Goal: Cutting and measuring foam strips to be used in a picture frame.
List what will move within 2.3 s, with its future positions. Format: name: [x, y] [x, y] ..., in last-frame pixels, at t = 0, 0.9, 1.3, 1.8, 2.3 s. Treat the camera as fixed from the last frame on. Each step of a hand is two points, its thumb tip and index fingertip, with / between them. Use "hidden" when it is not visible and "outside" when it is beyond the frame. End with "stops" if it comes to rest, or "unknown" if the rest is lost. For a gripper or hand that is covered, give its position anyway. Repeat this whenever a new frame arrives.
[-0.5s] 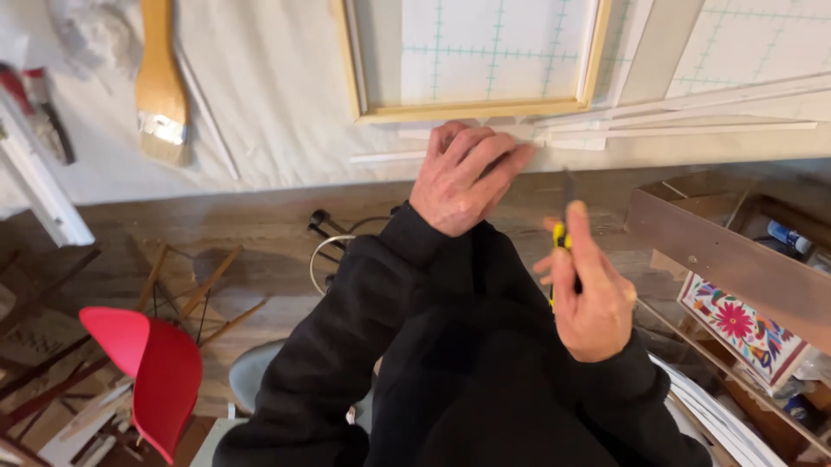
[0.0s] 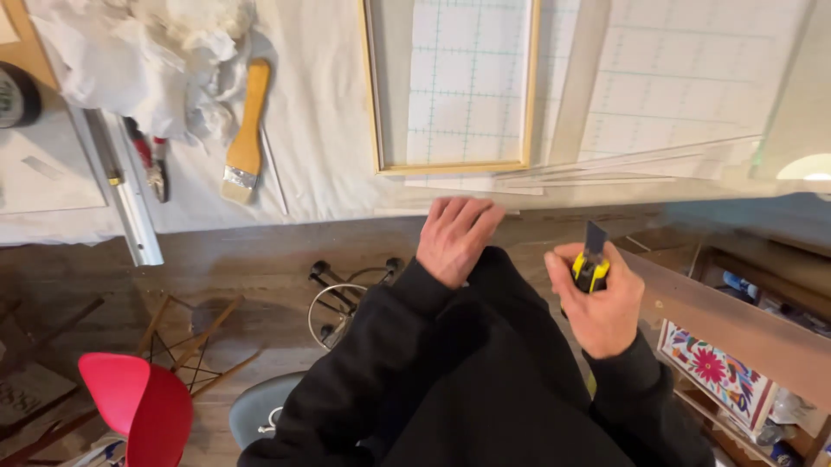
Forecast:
yellow and black utility knife: [590, 269] outside outside hidden hidden
thin white foam strip: [444, 211] outside outside outside outside
left hand: [489, 230]/[500, 209] [418, 457]/[410, 430] outside outside/[266, 443] outside/[216, 464]
right hand: [553, 261]/[567, 249] [473, 459]/[414, 446] outside outside outside

